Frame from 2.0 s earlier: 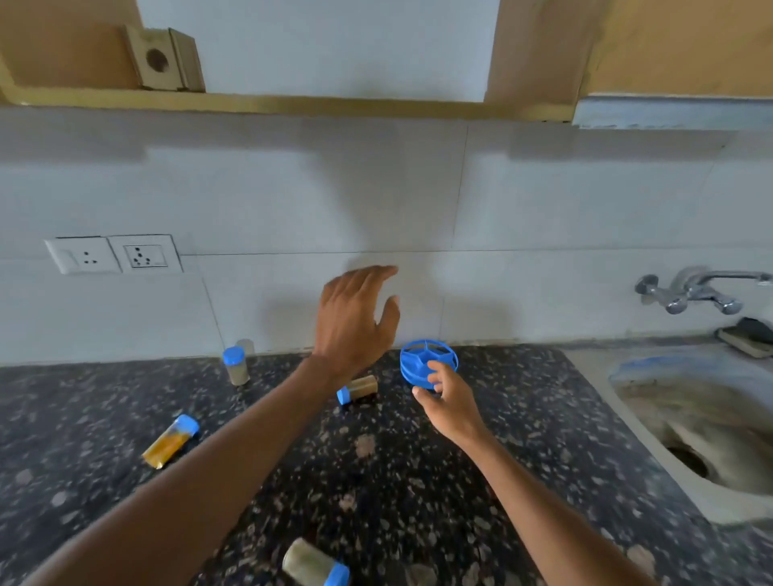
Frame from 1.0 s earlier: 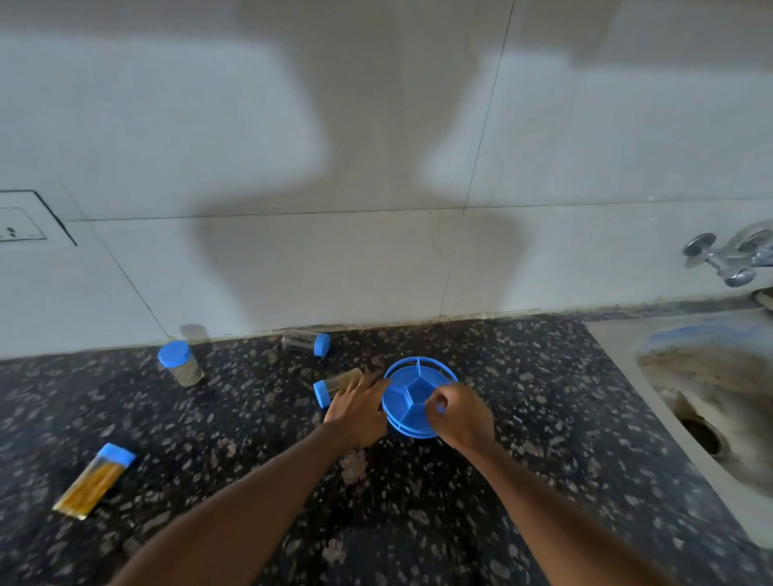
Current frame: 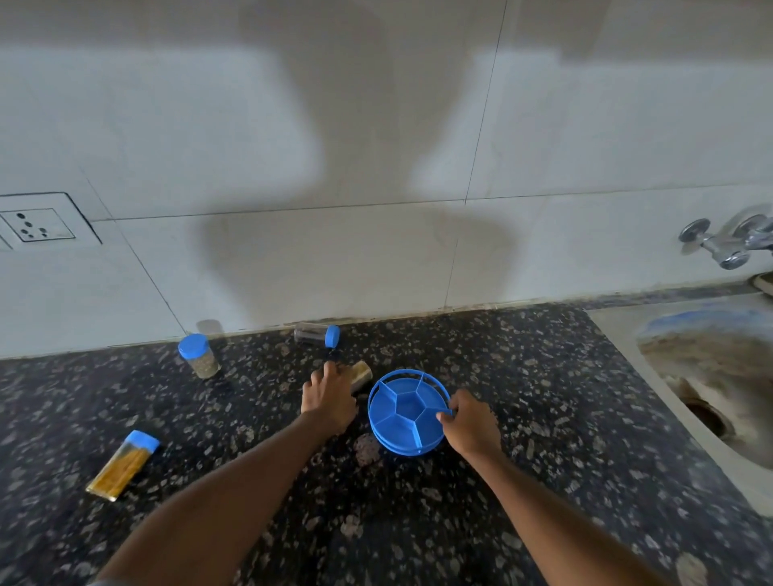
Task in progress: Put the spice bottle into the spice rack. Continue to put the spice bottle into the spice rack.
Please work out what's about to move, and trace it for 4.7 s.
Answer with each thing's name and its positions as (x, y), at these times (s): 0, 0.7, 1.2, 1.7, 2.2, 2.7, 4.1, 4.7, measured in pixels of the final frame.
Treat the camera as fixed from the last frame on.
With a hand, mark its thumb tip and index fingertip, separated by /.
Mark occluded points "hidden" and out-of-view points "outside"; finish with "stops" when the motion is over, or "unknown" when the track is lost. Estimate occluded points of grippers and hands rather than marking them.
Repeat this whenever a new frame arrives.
round blue spice rack: (409, 412) (392, 417) (385, 411) (378, 368) (378, 380) (378, 425) (423, 580) outside
blue-capped bottle of brown spice: (355, 377) (365, 387) (379, 396) (378, 358) (379, 369) (376, 408) (414, 547) (411, 557)
clear blue-capped spice bottle: (318, 335) (318, 335) (318, 335) (318, 335) (319, 362) (343, 391) (391, 541) (386, 548)
left hand: (350, 400)/(352, 369) (378, 397)/(365, 369) (359, 415)/(354, 373) (316, 354)/(323, 315) (318, 375)/(311, 347) (353, 404)/(336, 382) outside outside
right hand: (442, 412)/(451, 412) (419, 421)/(424, 409) (413, 410)/(415, 406) (405, 369)/(409, 365) (414, 376)/(407, 363) (416, 422)/(410, 407) outside/(467, 585) outside

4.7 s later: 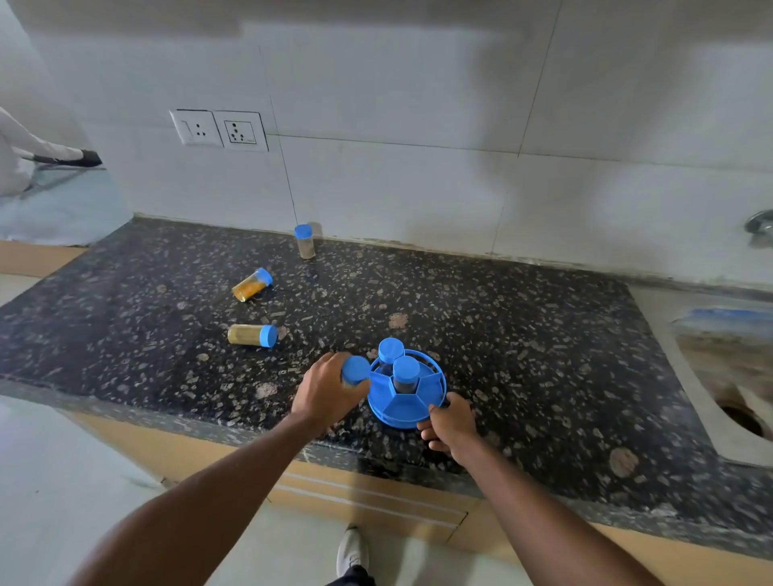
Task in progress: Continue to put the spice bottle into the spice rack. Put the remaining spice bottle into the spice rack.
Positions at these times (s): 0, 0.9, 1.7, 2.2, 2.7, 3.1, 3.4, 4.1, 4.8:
round blue spice rack: (406, 389) (379, 363) (309, 309) (314, 305) (319, 305) (305, 288) (307, 290) (310, 292) (329, 272)
blue-capped bottle of brown spice: (406, 375) (378, 347) (313, 295) (311, 291) (321, 291) (309, 272) (313, 275) (311, 275) (336, 259)
clear blue-capped spice bottle: (390, 353) (362, 325) (299, 272) (299, 269) (315, 268) (318, 263) (321, 265) (321, 268) (340, 263)
blue-capped bottle of pale spice: (354, 373) (344, 340) (275, 286) (275, 275) (285, 274) (292, 240) (295, 242) (296, 244) (331, 232)
blue-capped bottle of tan spice: (252, 335) (252, 335) (261, 309) (293, 305) (306, 308) (294, 269) (296, 270) (296, 267) (334, 245)
blue-capped bottle of yellow spice: (251, 285) (251, 285) (251, 285) (251, 285) (256, 281) (267, 283) (274, 287) (291, 286) (323, 269)
left hand: (367, 382)/(353, 361) (356, 350)/(346, 329) (268, 311)/(262, 301) (296, 311)/(289, 288) (257, 305)/(252, 280) (260, 286)/(256, 274) (266, 284)/(268, 268) (286, 283)/(280, 266) (285, 252)/(294, 225)
right hand: (436, 409)/(430, 406) (398, 375)/(395, 364) (317, 319)/(313, 322) (328, 314)/(324, 316) (339, 317)/(349, 315) (312, 299)/(313, 311) (320, 294)/(340, 287) (324, 297)/(327, 299) (332, 288)/(331, 287)

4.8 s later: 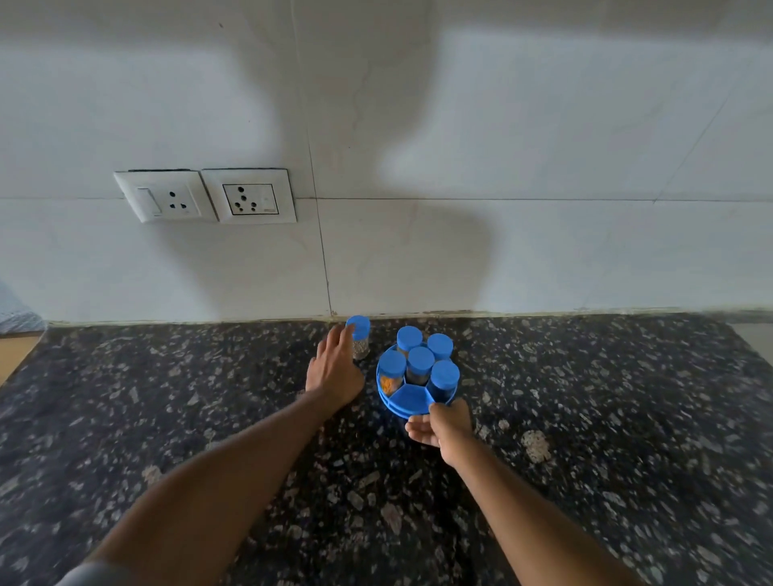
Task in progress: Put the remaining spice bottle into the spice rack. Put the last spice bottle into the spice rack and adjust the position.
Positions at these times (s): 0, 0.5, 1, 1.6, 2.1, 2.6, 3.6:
round blue spice rack: (415, 387) (417, 386) (421, 409) (433, 433) (479, 455) (594, 434) (624, 336)
blue-capped bottle of brown spice: (420, 364) (420, 362) (420, 380) (430, 401) (476, 422) (590, 404) (621, 313)
clear blue-capped spice bottle: (443, 381) (444, 378) (441, 406) (454, 426) (508, 433) (621, 409) (646, 314)
blue-capped bottle of pale spice: (440, 348) (439, 346) (446, 374) (454, 391) (489, 398) (596, 380) (625, 295)
blue-capped bottle of tan spice: (408, 341) (408, 338) (418, 363) (427, 389) (476, 410) (606, 398) (642, 300)
blue-capped bottle of yellow spice: (390, 372) (391, 371) (389, 368) (395, 393) (437, 434) (553, 428) (591, 337)
blue-capped bottle of beige seeds: (359, 336) (351, 353) (396, 400) (423, 437) (479, 454) (593, 433) (625, 337)
left hand: (349, 373)/(350, 325) (363, 361)/(350, 335) (410, 414)/(397, 376) (430, 458)/(407, 396) (468, 452)/(439, 415) (581, 462)/(572, 417) (623, 346)/(600, 329)
right hand: (431, 414)/(423, 408) (436, 403)/(443, 400) (427, 439)/(421, 444) (443, 464)/(437, 471) (513, 466)/(504, 466) (628, 439)/(617, 441) (659, 349)/(645, 340)

